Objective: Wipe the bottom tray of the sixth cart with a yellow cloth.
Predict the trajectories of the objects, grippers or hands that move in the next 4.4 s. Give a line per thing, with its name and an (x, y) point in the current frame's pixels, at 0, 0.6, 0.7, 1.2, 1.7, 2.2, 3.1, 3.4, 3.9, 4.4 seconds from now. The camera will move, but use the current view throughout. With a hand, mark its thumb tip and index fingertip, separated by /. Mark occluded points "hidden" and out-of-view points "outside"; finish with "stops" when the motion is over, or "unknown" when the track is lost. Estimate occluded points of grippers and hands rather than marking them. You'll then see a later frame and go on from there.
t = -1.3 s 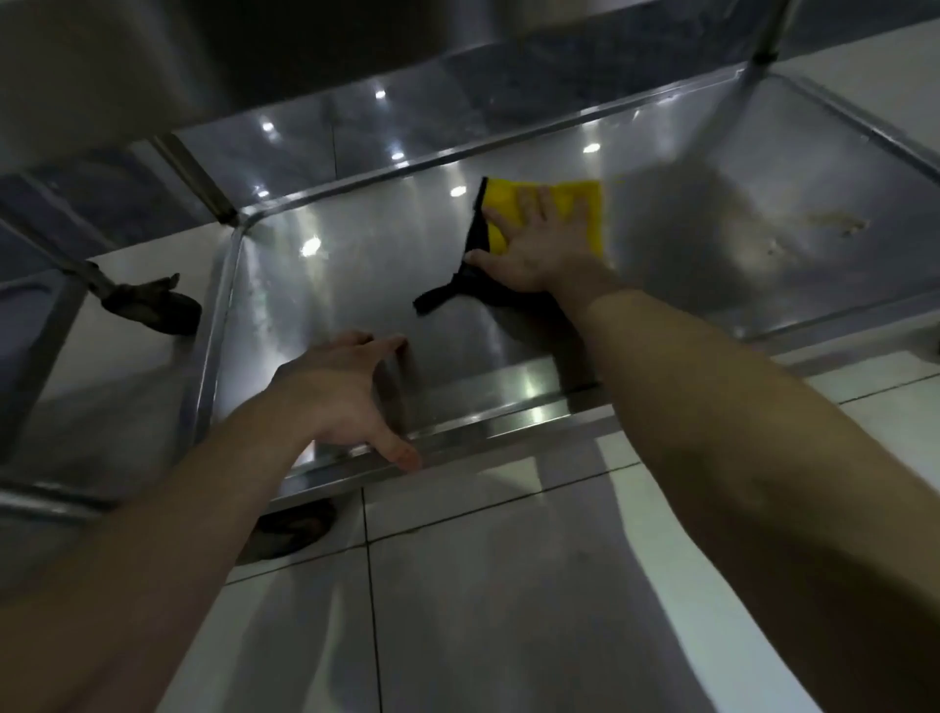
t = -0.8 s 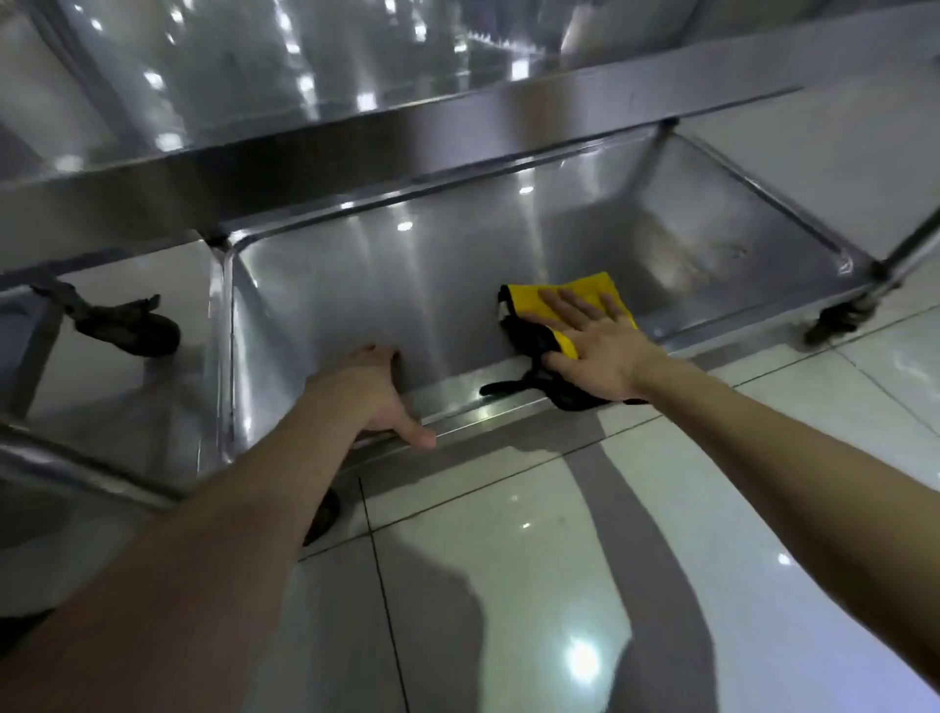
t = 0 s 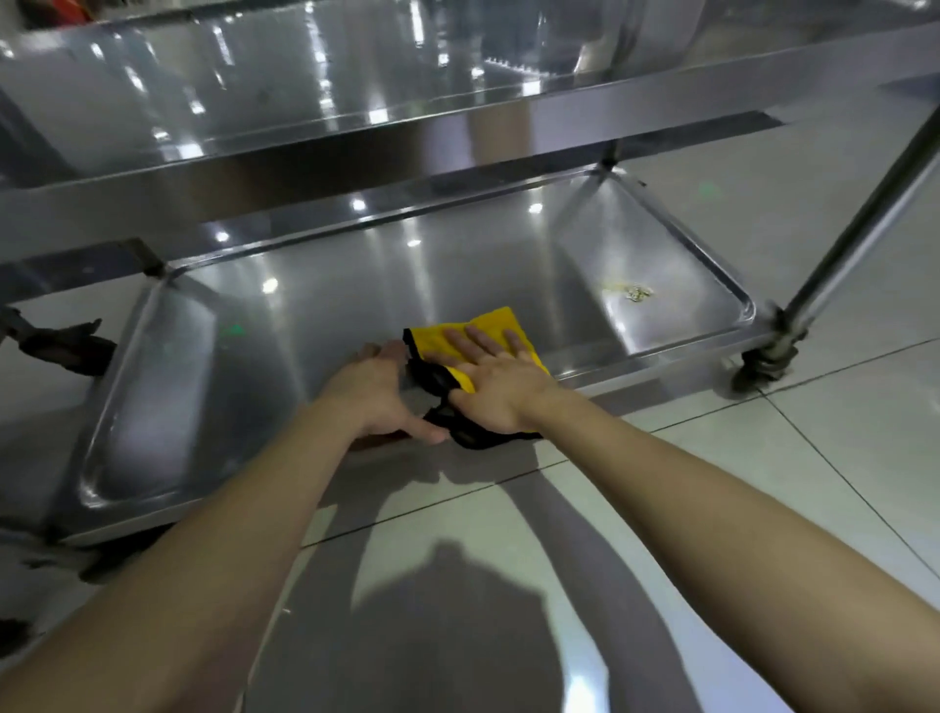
yellow cloth with black trim: (473, 368) (641, 265) (608, 253) (501, 338) (660, 276) (510, 252) (518, 363) (395, 395) (378, 274) (332, 370)
left hand: (453, 445)/(408, 348) (464, 434)/(432, 349) (463, 432)/(431, 347) (472, 431)/(435, 358) (467, 435)/(433, 348) (464, 418)/(428, 335) (306, 487)/(289, 392) (307, 483)/(295, 391) (308, 472)/(295, 375) (309, 476)/(268, 392)
right hand: (450, 388)/(431, 345) (595, 270)/(608, 238) (553, 257)/(572, 227) (470, 363)/(452, 321) (620, 287)/(625, 250) (466, 268)/(474, 232) (485, 391)/(475, 342) (345, 437)/(343, 380) (331, 289)/(344, 257) (298, 407)/(285, 362)

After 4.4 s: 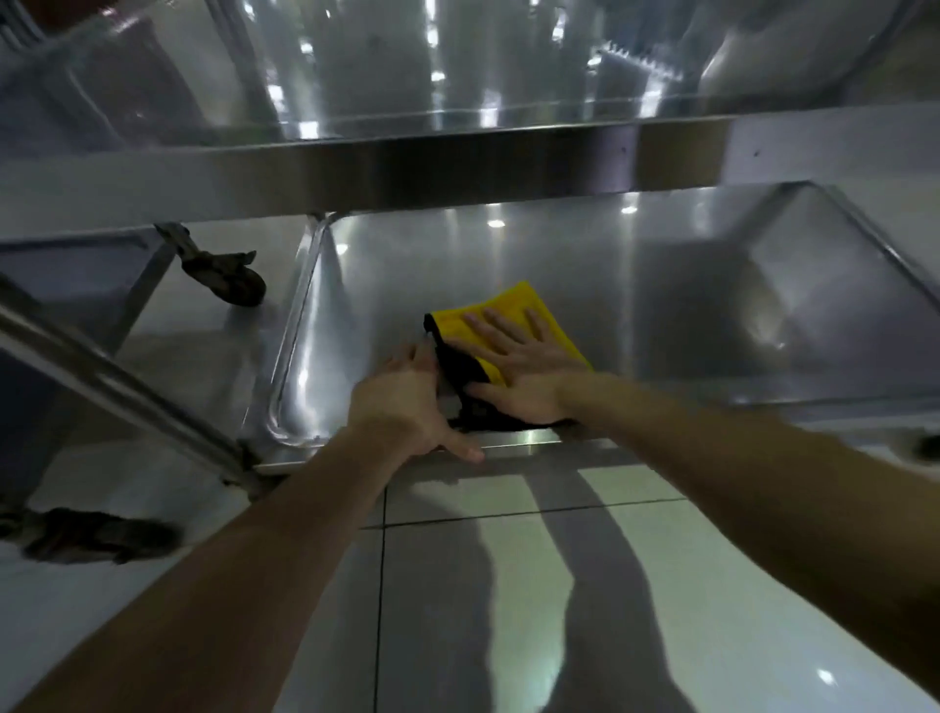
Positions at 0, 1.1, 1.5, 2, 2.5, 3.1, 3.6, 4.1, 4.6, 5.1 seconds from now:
yellow cloth with black trim: (502, 353) (430, 390) (341, 330) (343, 294) (329, 411) (442, 447) (307, 588) outside hidden hidden
left hand: (483, 462)/(439, 364) (175, 343)/(185, 389) (182, 353)/(193, 401) (180, 356)/(195, 406) (186, 353)/(208, 405) (325, 416)/(343, 473) (284, 456)/(258, 415) (112, 631)/(58, 590) unknown
right hand: (467, 385)/(453, 334) (370, 420)/(377, 357) (285, 354)/(294, 303) (274, 315)/(302, 270) (273, 454)/(269, 392) (443, 445)/(408, 405) (270, 621)/(311, 480) (146, 647)/(204, 596) unknown

